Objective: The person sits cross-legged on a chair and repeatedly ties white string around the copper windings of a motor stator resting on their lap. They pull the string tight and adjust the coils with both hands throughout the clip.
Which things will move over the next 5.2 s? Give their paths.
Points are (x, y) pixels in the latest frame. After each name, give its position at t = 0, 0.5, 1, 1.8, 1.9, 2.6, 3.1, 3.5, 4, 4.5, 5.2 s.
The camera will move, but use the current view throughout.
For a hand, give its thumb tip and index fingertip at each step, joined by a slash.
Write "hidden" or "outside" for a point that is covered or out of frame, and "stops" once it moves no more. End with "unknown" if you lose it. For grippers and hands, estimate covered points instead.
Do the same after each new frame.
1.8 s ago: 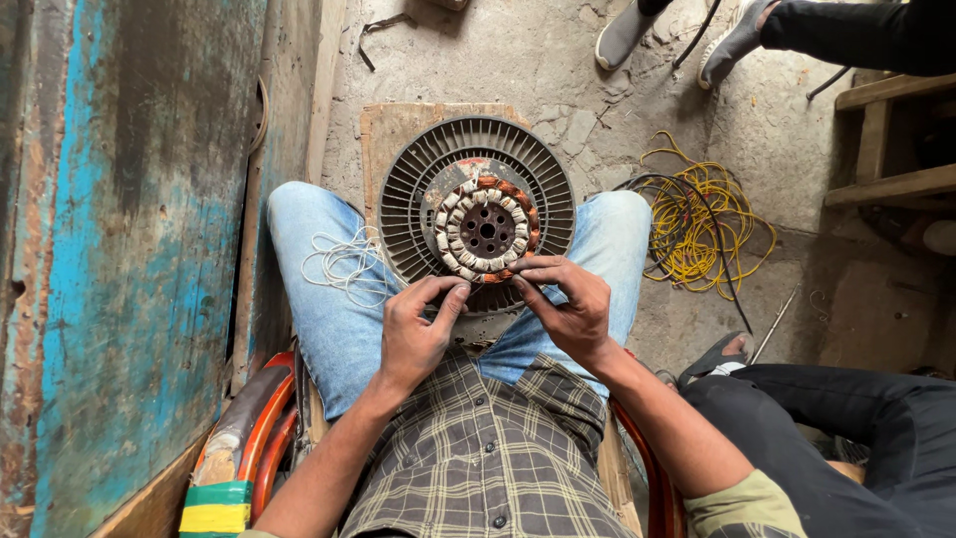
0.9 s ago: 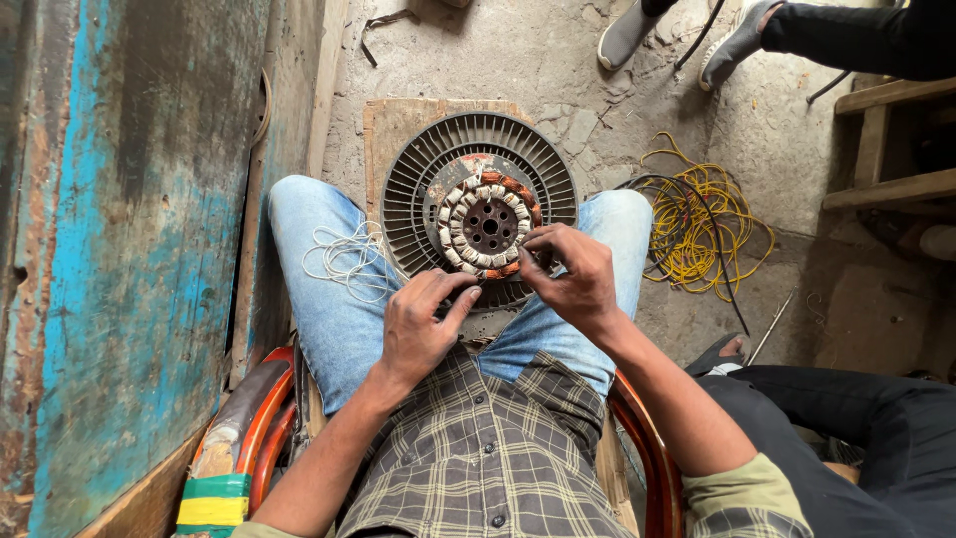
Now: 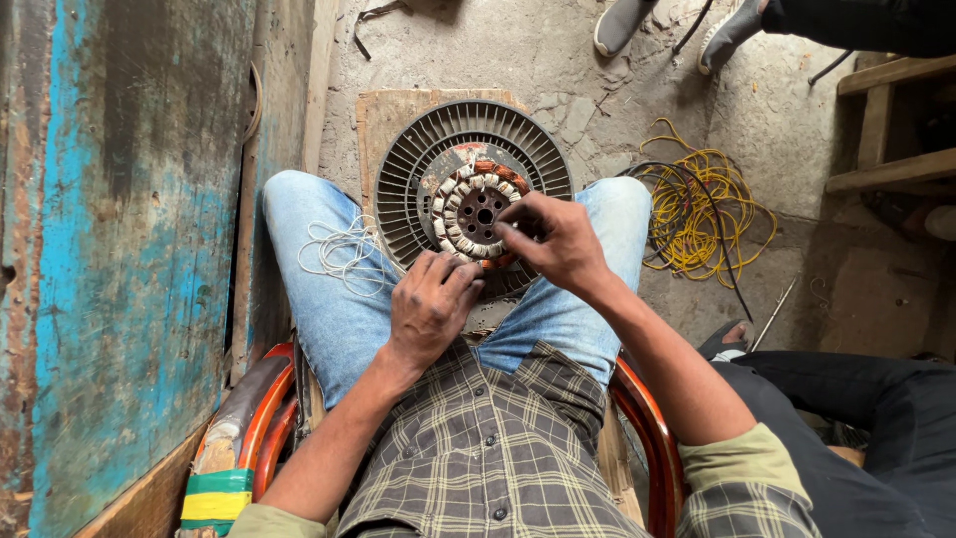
white string: (344, 256) (341, 261) (342, 261) (340, 264) (341, 262) (343, 266) (348, 266) (361, 263) (363, 260) (381, 281) (495, 285)
motor stator with copper windings: (484, 215) (482, 218) (481, 218) (481, 221) (484, 219) (482, 227) (477, 234) (482, 233) (482, 233) (481, 240) (475, 226)
left hand: (481, 282)/(475, 265) (478, 278)/(473, 265) (481, 280)/(475, 263) (484, 280)/(477, 266) (483, 280)/(478, 265) (477, 295)/(488, 281) (486, 318)/(479, 303) (485, 330)/(484, 319) (491, 329)/(487, 316) (479, 355)/(480, 346) (432, 284)/(459, 298)
right hand: (501, 230)/(506, 222) (497, 234)/(501, 221) (497, 238)/(499, 227) (495, 237)/(499, 225) (495, 238)/(500, 227) (501, 254)/(503, 239) (491, 269)/(501, 250) (465, 382)/(448, 367) (469, 414)/(446, 400) (503, 328)/(488, 309) (814, 342)/(837, 293)

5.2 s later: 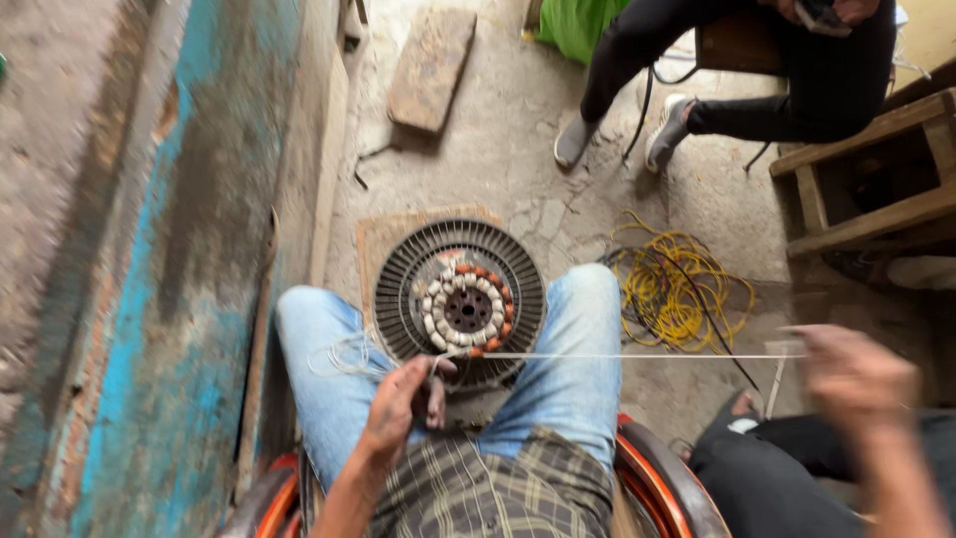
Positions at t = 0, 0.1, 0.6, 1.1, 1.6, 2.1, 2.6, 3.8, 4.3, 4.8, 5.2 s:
white string: (485, 356) (503, 352) (454, 353) (491, 358) (494, 343) (507, 354) (474, 349) (461, 347) (460, 331) (456, 304) (465, 298)
motor stator with copper windings: (468, 309) (468, 309) (468, 309) (468, 309) (468, 309) (468, 309) (468, 309) (460, 299) (463, 293) stops
left hand: (425, 362)/(452, 373) (428, 361)/(447, 369) (443, 366)/(455, 376) (429, 361)/(440, 372) (431, 362)/(443, 373) (428, 366)/(437, 372) (425, 366)/(436, 374) (442, 334)/(443, 316) (456, 345)/(441, 331) (461, 345)/(449, 332) (468, 349)/(469, 336)
right hand: (795, 376)/(803, 327) (869, 377)/(891, 333) (519, 361)/(534, 352) unknown

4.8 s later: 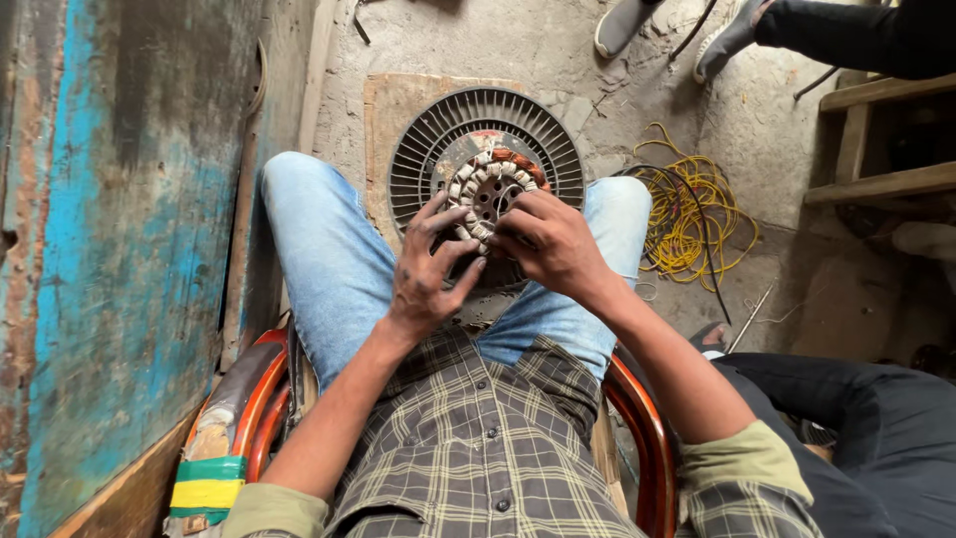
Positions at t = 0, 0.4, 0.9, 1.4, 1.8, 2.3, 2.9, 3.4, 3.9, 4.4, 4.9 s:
white string: (490, 217) (501, 213) (510, 217) (501, 334) (505, 285) (499, 295) (496, 291) (522, 321) (494, 322) (454, 248) (422, 235)
motor stator with copper windings: (497, 202) (500, 204) (507, 206) (501, 206) (507, 208) (503, 218) (509, 226) (507, 233) stops
left hand: (486, 264)/(476, 247) (492, 268)/(497, 255) (494, 267)/(502, 251) (491, 265)/(495, 248) (487, 264)/(497, 246) (484, 274)/(498, 266) (477, 285)/(493, 276) (481, 338)/(483, 332) (479, 343)/(476, 343) (402, 288)/(384, 248) (312, 219)/(278, 188)
right hand: (501, 243)/(509, 232) (500, 235)/(511, 224) (516, 237)/(529, 228) (545, 430)/(541, 431) (502, 284)/(513, 271) (510, 309)/(503, 313) (480, 336)/(486, 332) (592, 310)/(598, 304) (516, 329)/(520, 316) (513, 287)/(515, 274) (575, 269)/(578, 253)

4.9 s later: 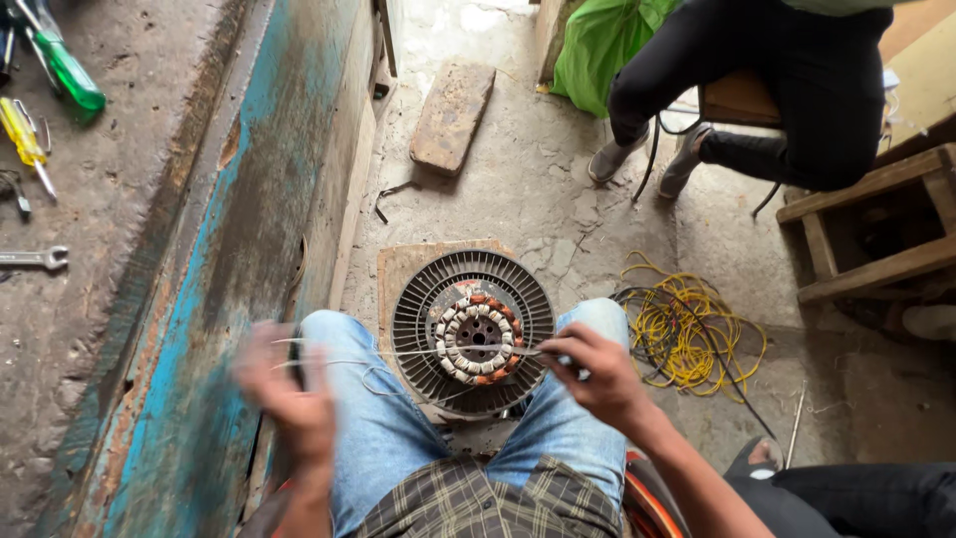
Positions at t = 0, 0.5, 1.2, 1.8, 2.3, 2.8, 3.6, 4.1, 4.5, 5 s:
white string: (403, 353) (379, 363) (367, 361) (358, 358) (362, 367) (364, 364) (352, 369) stops
left hand: (312, 354)/(286, 333) (269, 368)/(282, 370) (375, 383)/(350, 352) (327, 388)/(307, 369) (298, 370)/(275, 334) (434, 403)/(443, 403) (520, 449)/(508, 438) (470, 411)/(471, 396) (469, 392)/(474, 383) (474, 384)/(473, 392)
right hand: (541, 362)/(540, 348) (542, 349)/(541, 337) (514, 384)/(513, 373) (488, 383)/(491, 380) (518, 360)/(519, 351) (492, 392)/(494, 379) (536, 332)/(527, 319) (484, 406)/(485, 392) (509, 391)/(514, 381) (505, 392)/(511, 381)

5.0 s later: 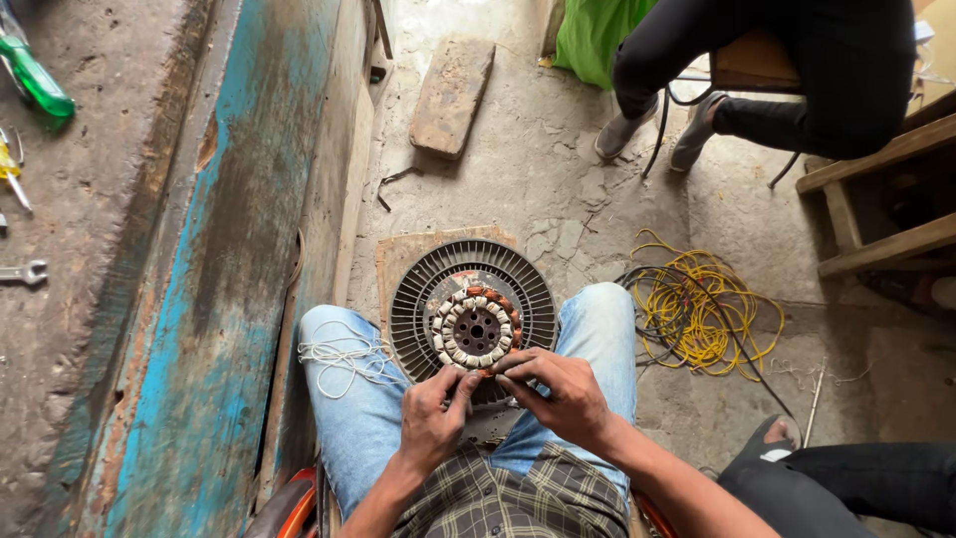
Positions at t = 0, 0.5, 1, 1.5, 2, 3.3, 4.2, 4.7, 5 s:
white string: (348, 360) (337, 345) (332, 342) (331, 341) (330, 341) (332, 343) (335, 351) (343, 350) (344, 352)
motor stator with copper windings: (476, 332) (476, 332) (476, 332) (476, 332) (476, 332) (465, 312) (467, 313) (469, 321) (468, 323)
left hand: (473, 376)/(472, 384) (429, 358)/(427, 366) (430, 359)/(431, 366) (431, 360)/(433, 369) (430, 361)/(432, 369) (470, 368)/(461, 353) (470, 371)/(465, 357) (466, 383)/(476, 367) (469, 382)/(478, 369)
right hand: (503, 385)/(508, 373) (513, 340)/(522, 337) (501, 348)/(512, 344) (502, 352)/(515, 351) (502, 371)/(514, 370) (491, 313)/(495, 303) (486, 336)/(481, 322) (475, 349)/(473, 336) (474, 356)/(471, 342)

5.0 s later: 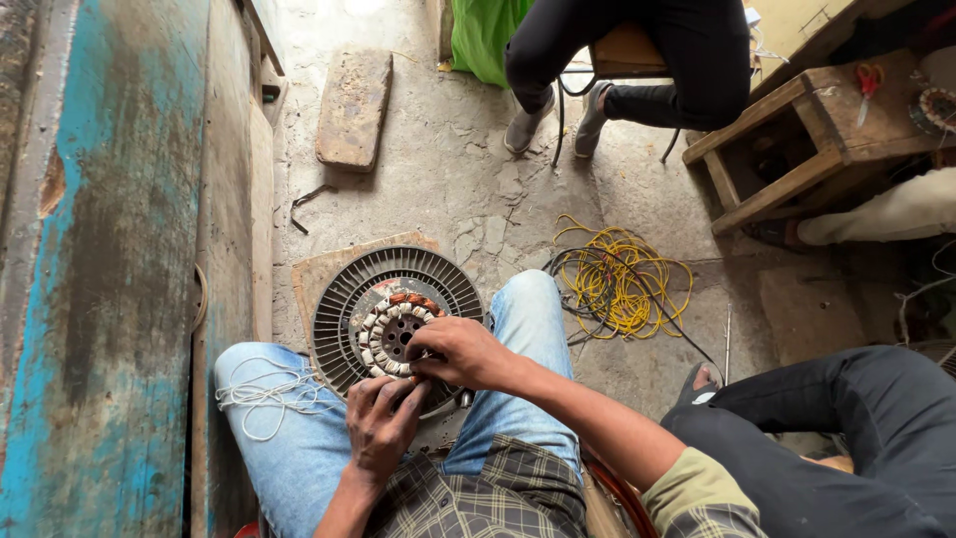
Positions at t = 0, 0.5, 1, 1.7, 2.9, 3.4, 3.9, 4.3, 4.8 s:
white string: (275, 395) (270, 398) (274, 399) (285, 403) (406, 391) (463, 367) (414, 384) (476, 364) (424, 386)
left hand: (418, 397)/(424, 381) (428, 413)/(420, 403) (434, 427)/(431, 416) (441, 452)/(442, 433) (407, 406)/(421, 407) (395, 408)/(406, 409) (403, 406)/(415, 407) (389, 405)/(401, 404) (387, 417)/(401, 414)
right hand: (417, 370)/(411, 356) (416, 372)/(417, 362) (413, 496)/(402, 474) (424, 483)/(401, 472) (544, 338)/(534, 322) (735, 294)/(734, 278) (461, 378)/(461, 365) (774, 299)/(767, 280) (470, 384)/(472, 369)

